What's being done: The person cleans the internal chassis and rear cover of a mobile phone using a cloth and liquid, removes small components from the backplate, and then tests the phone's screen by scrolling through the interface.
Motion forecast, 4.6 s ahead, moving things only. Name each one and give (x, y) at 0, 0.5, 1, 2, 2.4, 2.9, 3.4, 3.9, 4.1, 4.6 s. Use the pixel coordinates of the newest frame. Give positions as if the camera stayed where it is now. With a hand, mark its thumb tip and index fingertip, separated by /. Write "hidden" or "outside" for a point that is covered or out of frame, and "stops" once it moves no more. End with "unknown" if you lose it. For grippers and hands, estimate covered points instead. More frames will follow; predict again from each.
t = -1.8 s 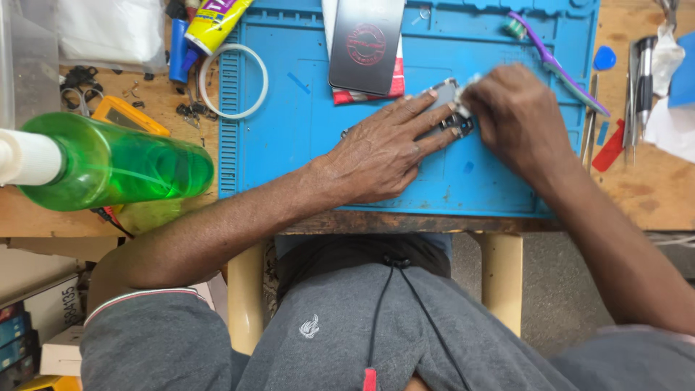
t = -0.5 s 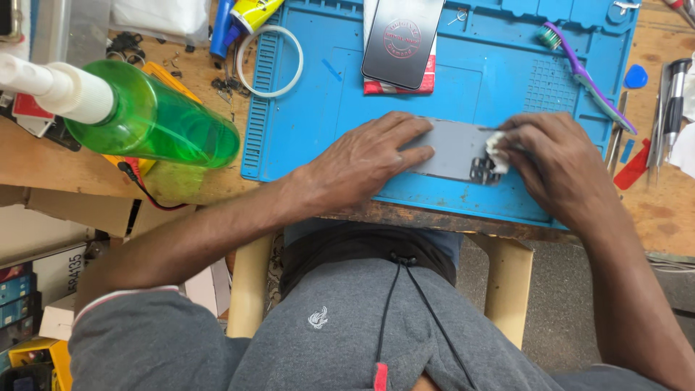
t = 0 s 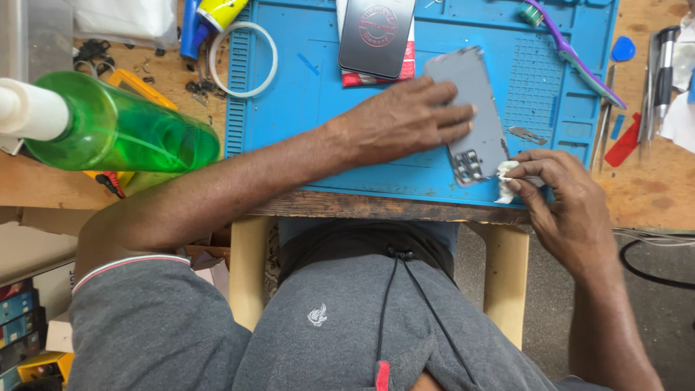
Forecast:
grey phone back cover: (469, 114) (464, 102) (465, 98) (469, 101) (466, 101) (464, 103) (464, 104) stops
crumpled white cleaning cloth: (507, 180) (492, 160) (493, 135) (488, 60) (483, 52) (472, 50) (480, 80) (486, 75) stops
small metal scalpel blade: (528, 135) (528, 135) (528, 135) (528, 135) (528, 135) (528, 135) (528, 135) (528, 135) (528, 135) (512, 132)
left hand: (436, 130)/(463, 117) (447, 188)/(470, 136) (460, 181)/(476, 139) (464, 177)/(478, 141) (460, 181)/(475, 144) stops
right hand: (509, 183)/(515, 172) (492, 170)/(493, 159) (495, 122)/(503, 123) (505, 59)/(504, 63) (498, 53)/(499, 60) (489, 49)/(488, 58) (494, 78)/(496, 80) (558, 76)/(553, 67) (548, 135)/(543, 128) (551, 142)/(534, 125)

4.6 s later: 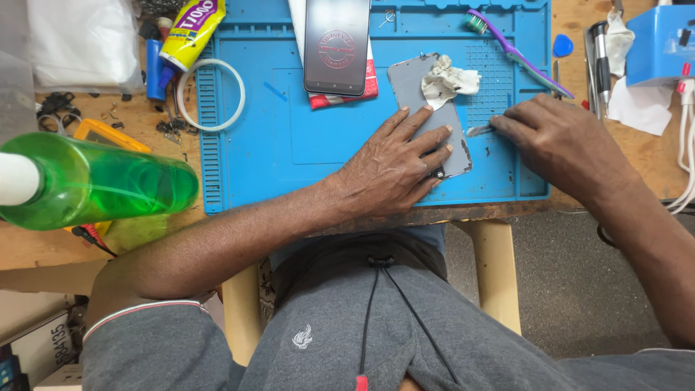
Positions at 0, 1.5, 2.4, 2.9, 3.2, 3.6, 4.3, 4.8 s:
crumpled white cleaning cloth: (447, 81) (446, 82) (463, 82) (463, 82) (463, 82) (470, 83) (441, 90) (448, 103)
left hand: (436, 185)/(446, 149) (439, 185)/(449, 148) (439, 185)/(445, 149) (443, 191)/(425, 109) (444, 189)/(425, 113) (443, 184)/(430, 104) stops
right hand: (518, 134)/(500, 120) (458, 100)/(451, 79) (452, 59)/(452, 51) (425, 53)/(436, 55) (462, 24)/(472, 30) (472, 78)/(469, 73) (457, 95)/(461, 90) (469, 110)/(469, 107)

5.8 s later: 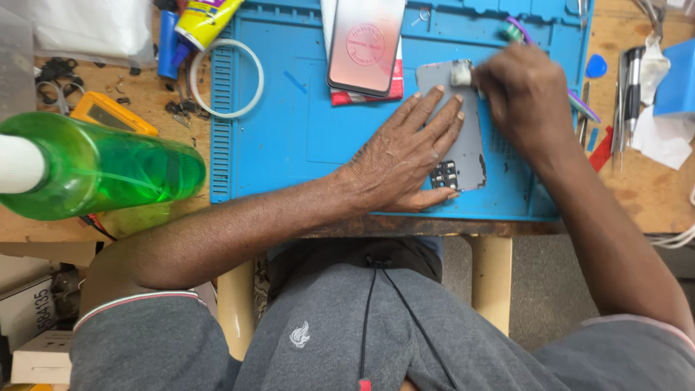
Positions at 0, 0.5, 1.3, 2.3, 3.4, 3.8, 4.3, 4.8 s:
grey phone back cover: (456, 126) (457, 129) (459, 129) (454, 130) (458, 132) (457, 132) (460, 138) (443, 154)
crumpled white cleaning cloth: (462, 74) (464, 71) (465, 68) (464, 56) (494, 93) (505, 106) stops
left hand: (457, 194)/(455, 117) (454, 197)/(455, 121) (451, 195)/(454, 120) (453, 193)/(453, 118) (456, 197)/(456, 121) (455, 198)/(456, 122) (475, 134)/(439, 28) (453, 117)/(446, 104)
right hand: (489, 74)/(488, 80) (489, 68)/(488, 74) (492, 65)/(493, 69) (483, 53)/(482, 49) (489, 76)/(499, 77) (492, 71)/(501, 67) (502, 74)/(514, 83) (581, 34)/(564, 64)

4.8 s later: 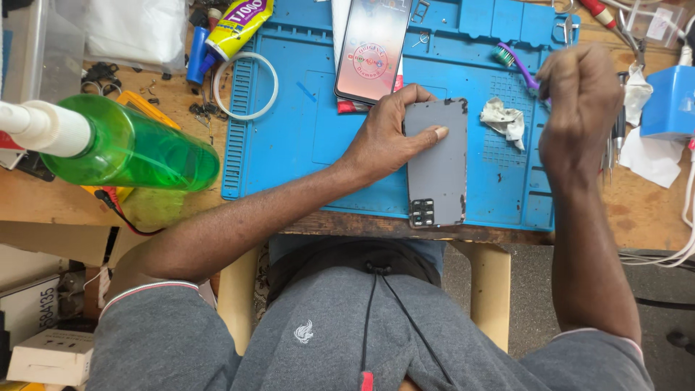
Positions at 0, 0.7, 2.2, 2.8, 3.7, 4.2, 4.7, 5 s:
grey phone back cover: (437, 163) (426, 179) (440, 160) stops
crumpled white cleaning cloth: (504, 121) hidden (463, 139) (458, 108) (454, 109) (453, 111) (451, 111) (453, 102)
left hand: (444, 130)/(438, 119) (438, 128)/(435, 130) (442, 189)/(448, 144) (439, 190)/(450, 145) (437, 186)/(448, 144) stops
right hand: (556, 59)/(543, 85) (457, 121)/(461, 120) (485, 149)/(476, 137) (472, 105)/(474, 105) (468, 105)/(474, 105) (468, 107)/(469, 103) (463, 106)/(468, 100) (469, 98)/(471, 100)

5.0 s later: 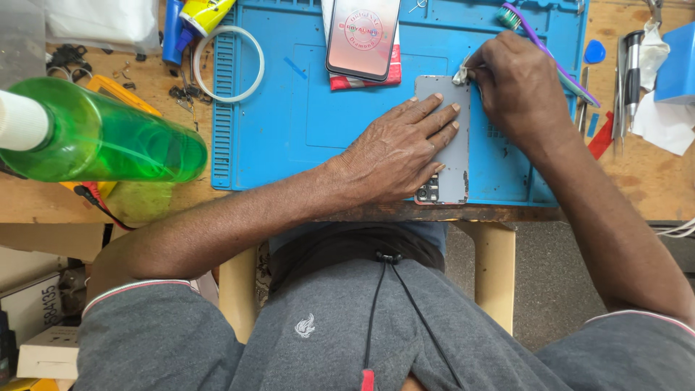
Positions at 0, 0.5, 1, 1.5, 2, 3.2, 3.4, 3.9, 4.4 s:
grey phone back cover: (444, 139) (445, 141) (443, 141) (445, 138) (447, 141) (448, 141) (453, 144) (464, 147) (465, 141)
crumpled white cleaning cloth: (462, 74) (471, 72) (508, 56) (534, 69) stops
left hand: (439, 170)/(453, 124) (439, 172)/(453, 126) (438, 168)/(452, 125) (439, 169)/(454, 121) (439, 169)/(453, 123) (471, 68)/(473, 57) (463, 61)/(464, 64) (466, 58)/(474, 45) (466, 43)/(461, 37)
right hand: (478, 70)/(480, 71) (482, 70)/(483, 65) (507, 50)/(502, 41) (477, 77)/(479, 78) (497, 63)/(512, 72) (472, 98)/(467, 99) (472, 102)/(469, 102) (479, 93)/(473, 91) (486, 99)/(480, 95)

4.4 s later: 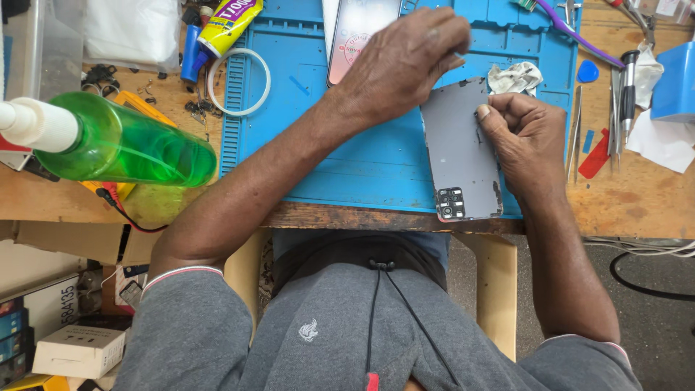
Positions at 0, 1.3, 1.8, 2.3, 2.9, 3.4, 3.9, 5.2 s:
grey phone back cover: (460, 150) (454, 159) (451, 163) (449, 164) stops
left hand: (459, 58)/(454, 53) (457, 93)/(451, 89) (454, 96)/(448, 93) (446, 89)/(446, 89) (438, 92)/(443, 93) (440, 92)/(442, 93) (446, 96)/(439, 97) unknown
right hand: (479, 110)/(475, 106) (474, 121)/(473, 116) (471, 124)/(469, 117) (470, 125)/(467, 120) (468, 127)/(466, 122) (466, 127)/(464, 122) (463, 129)/(461, 124) (465, 123)/(461, 122)

